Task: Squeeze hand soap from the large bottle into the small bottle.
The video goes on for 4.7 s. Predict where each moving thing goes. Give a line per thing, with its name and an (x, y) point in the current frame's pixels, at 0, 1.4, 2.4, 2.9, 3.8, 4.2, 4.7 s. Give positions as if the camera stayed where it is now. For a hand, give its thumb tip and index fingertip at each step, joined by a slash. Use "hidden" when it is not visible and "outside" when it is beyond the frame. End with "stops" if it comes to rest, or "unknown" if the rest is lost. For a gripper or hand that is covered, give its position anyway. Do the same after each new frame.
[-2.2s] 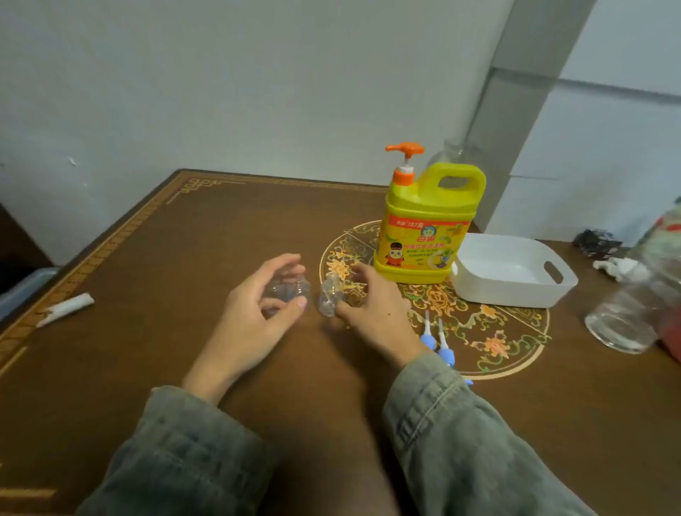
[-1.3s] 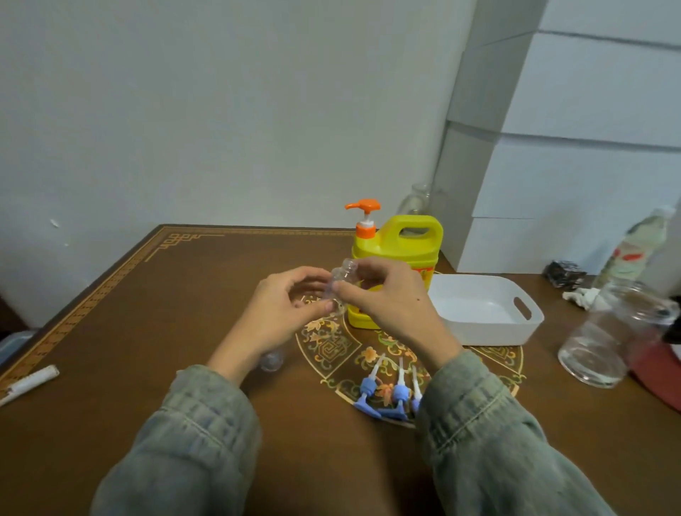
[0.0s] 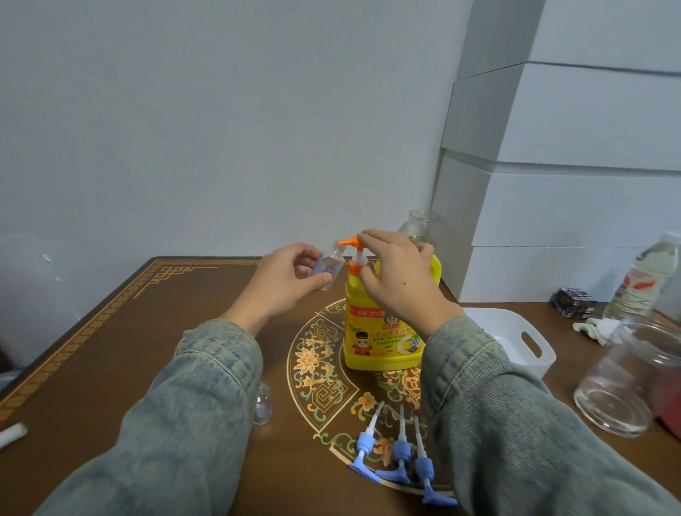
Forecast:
left hand: (329, 276)/(323, 255) (328, 263)/(326, 242) (329, 264)/(326, 243) (329, 268)/(326, 248) (329, 265)/(325, 241) (330, 264)/(327, 242) (330, 273)/(325, 250)
right hand: (365, 258)/(356, 240) (367, 267)/(355, 251) (368, 269)/(357, 247) (369, 279)/(356, 257) (364, 274)/(354, 252) (367, 275)/(355, 250) (365, 288)/(353, 262)

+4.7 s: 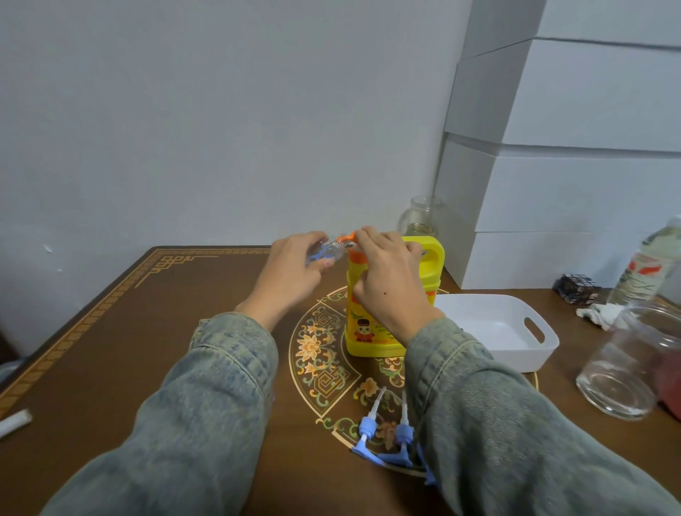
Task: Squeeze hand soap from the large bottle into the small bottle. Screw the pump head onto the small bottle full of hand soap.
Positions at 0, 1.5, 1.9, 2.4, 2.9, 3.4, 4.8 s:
small clear plastic bottle: (327, 251) (325, 252) (325, 252) (325, 245) (324, 251) (323, 259) (319, 410)
left hand: (331, 259)/(326, 236) (330, 258)/(327, 238) (329, 259)/(328, 241) (330, 251)/(326, 230) (329, 255)/(325, 234) (325, 266)/(323, 250) (329, 428)/(320, 385)
right hand: (367, 274)/(355, 248) (368, 279)/(356, 246) (369, 279)/(357, 245) (371, 272)/(359, 237) (372, 276)/(358, 239) (369, 269)/(360, 225) (365, 430)/(335, 412)

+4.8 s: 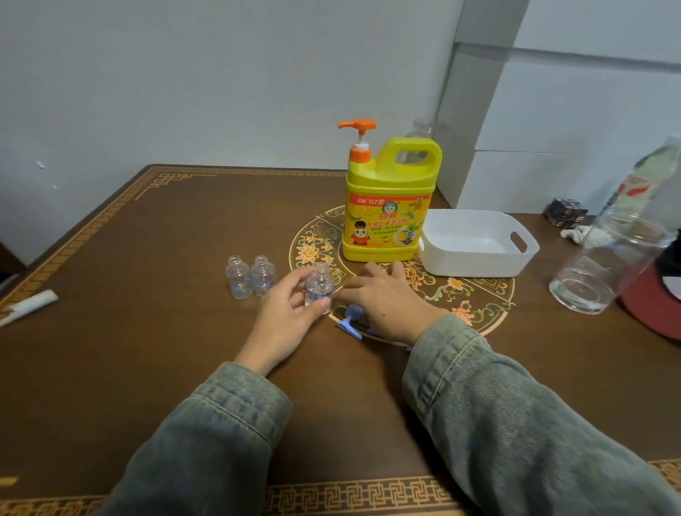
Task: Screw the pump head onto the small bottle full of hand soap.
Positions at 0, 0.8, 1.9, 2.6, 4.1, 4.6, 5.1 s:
small clear plastic bottle: (318, 289) (329, 296) (330, 298) stops
blue pump head with tube: (353, 313) (347, 227) (336, 274) (334, 271) (338, 276) (336, 275) (333, 270)
left hand: (327, 303)/(319, 270) (334, 316)/(327, 281) (336, 314)/(330, 275) (335, 314)/(327, 277) (334, 317)/(332, 282) (336, 314)/(338, 279) (335, 308)/(334, 277)
right hand: (358, 309)/(332, 295) (348, 232)/(347, 216) (337, 277)/(334, 264) (337, 275)/(337, 249) (334, 274)/(334, 274) (340, 270)/(327, 270) (336, 265)/(324, 268)

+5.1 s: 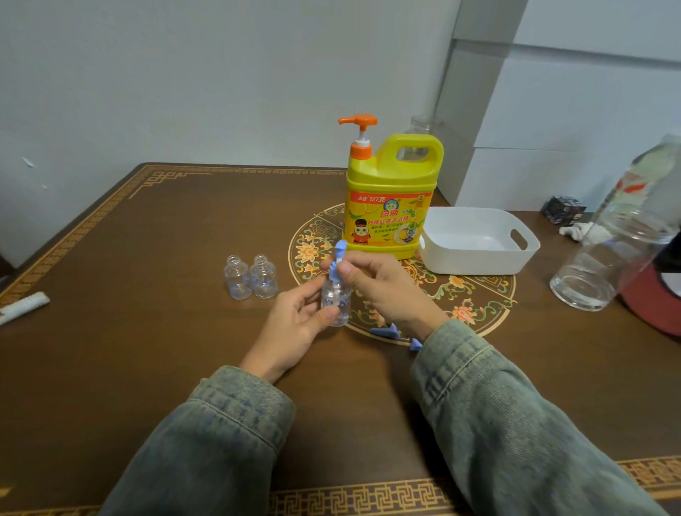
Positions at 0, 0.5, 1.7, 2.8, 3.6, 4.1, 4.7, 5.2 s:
small clear plastic bottle: (336, 301) (329, 297) (332, 296) (337, 304) (346, 297) (344, 298) (346, 299) (370, 266)
blue pump head with tube: (336, 269) (334, 267) (335, 263) (341, 273) (351, 259) (346, 261) (351, 263) (379, 231)
left hand: (339, 307)/(337, 276) (335, 310)/(335, 274) (338, 295)/(339, 282) (344, 313)/(341, 285) (335, 286)/(356, 277) (351, 295)/(354, 281) (348, 293)/(360, 287) (337, 261)/(345, 256)
right hand: (339, 263)/(327, 266) (330, 269)/(320, 269) (362, 237)/(336, 256) (327, 272)/(335, 288) (355, 256)/(345, 254) (346, 262)/(340, 258) (348, 261)/(339, 262) (376, 235)/(370, 242)

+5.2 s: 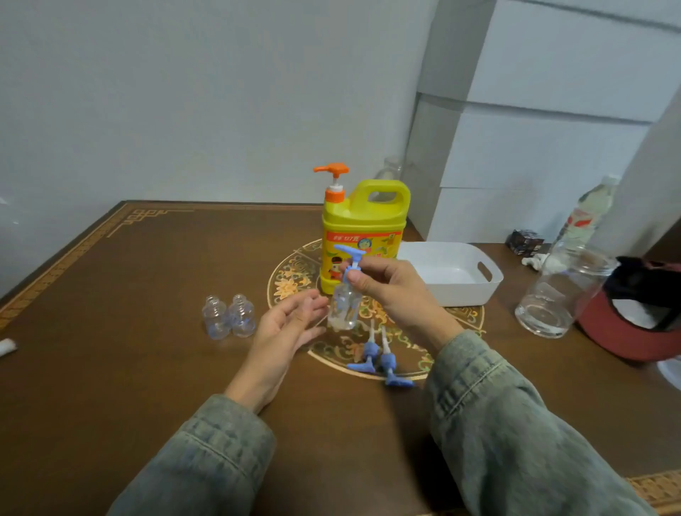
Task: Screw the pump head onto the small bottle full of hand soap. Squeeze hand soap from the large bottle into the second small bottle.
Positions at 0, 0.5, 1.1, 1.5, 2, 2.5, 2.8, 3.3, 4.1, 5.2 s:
small clear plastic bottle: (345, 304) (433, 243) (407, 257) (405, 261) (405, 261) (405, 261) (405, 261) (405, 261) hidden hidden
small clear plastic bottle: (242, 316) (242, 316) (242, 316) (242, 316) (242, 316) (245, 311) (274, 280) (302, 279) (305, 192) (307, 178)
blue pump head with tube: (352, 271) (435, 228) (406, 248) (411, 244) stops
left hand: (314, 299)/(322, 293) (311, 298)/(323, 289) (304, 312)/(318, 301) (321, 316)/(327, 307) (212, 313)/(217, 300) (197, 310)/(203, 294) (249, 322)/(244, 287) (301, 304)/(294, 278) (312, 204)/(301, 188) (324, 182)/(320, 169)
right hand: (350, 274)/(345, 281) (432, 227)/(431, 226) (405, 248)/(405, 237) (438, 233)/(434, 215) (288, 308)/(287, 283) (236, 319)/(241, 296) (261, 280)/(274, 274) (290, 275)/(299, 266) (347, 187)/(329, 158) (347, 187)/(330, 179)

